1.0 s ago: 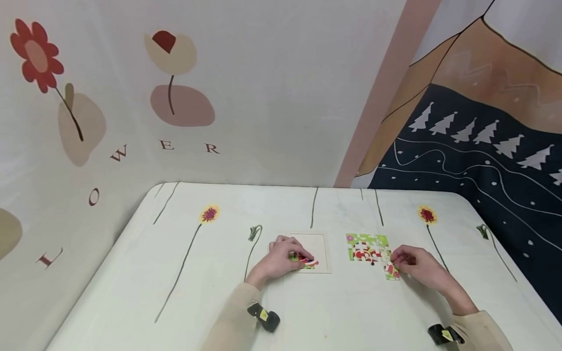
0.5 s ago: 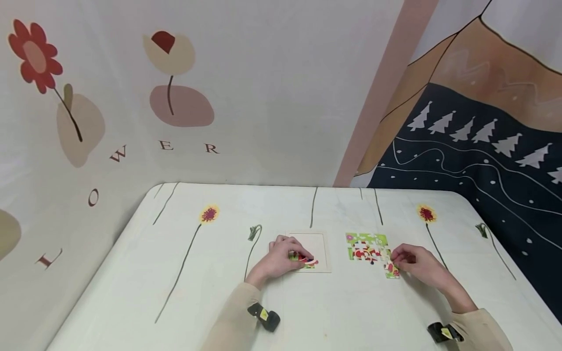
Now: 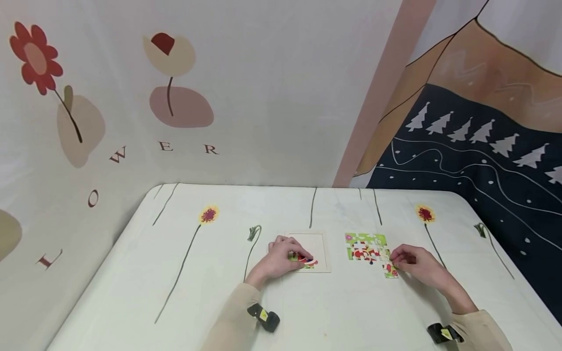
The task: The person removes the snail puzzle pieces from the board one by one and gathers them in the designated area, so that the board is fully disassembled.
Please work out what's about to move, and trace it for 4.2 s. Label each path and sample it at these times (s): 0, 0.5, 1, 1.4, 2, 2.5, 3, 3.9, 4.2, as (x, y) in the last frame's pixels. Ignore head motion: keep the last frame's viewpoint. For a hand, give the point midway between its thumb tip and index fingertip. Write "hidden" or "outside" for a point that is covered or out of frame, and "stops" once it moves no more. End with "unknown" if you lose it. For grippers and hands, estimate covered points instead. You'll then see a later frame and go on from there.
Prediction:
left hand: (301, 263) (298, 263) (289, 259) stops
right hand: (385, 263) (379, 259) (356, 255) (336, 255) (310, 253) (302, 256) stops

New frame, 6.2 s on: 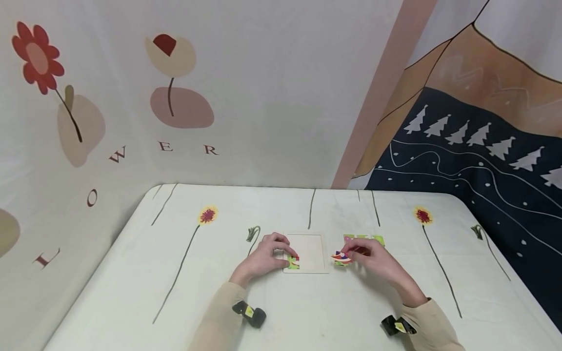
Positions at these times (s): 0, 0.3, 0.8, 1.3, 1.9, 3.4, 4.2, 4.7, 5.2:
puzzle piece with red and white stripes: (342, 258) (349, 260) (359, 262) (367, 268) (371, 270) stops
right hand: (338, 254) (346, 254) (356, 256) (362, 261) (365, 265) (366, 266) (366, 265) (354, 262) (336, 259)

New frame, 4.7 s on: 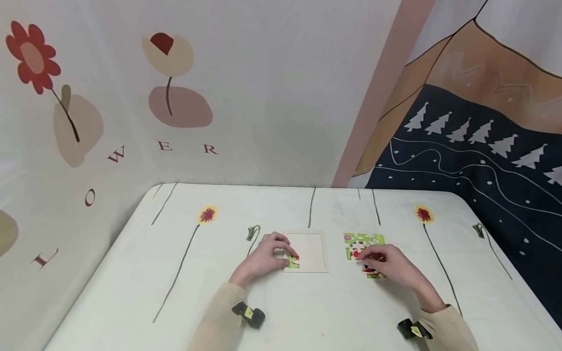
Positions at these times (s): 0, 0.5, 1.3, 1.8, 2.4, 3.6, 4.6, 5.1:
right hand: (354, 261) (335, 259) (301, 256) (291, 254) (288, 257) (288, 255) (295, 253) (301, 253)

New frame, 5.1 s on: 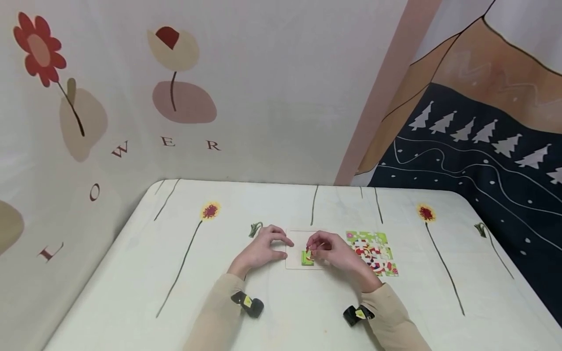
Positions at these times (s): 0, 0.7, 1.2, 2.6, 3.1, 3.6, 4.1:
green corner puzzle piece: (307, 258) (323, 257) (334, 260) (358, 269) stops
right hand: (304, 250) (320, 248) (330, 251) (353, 260) stops

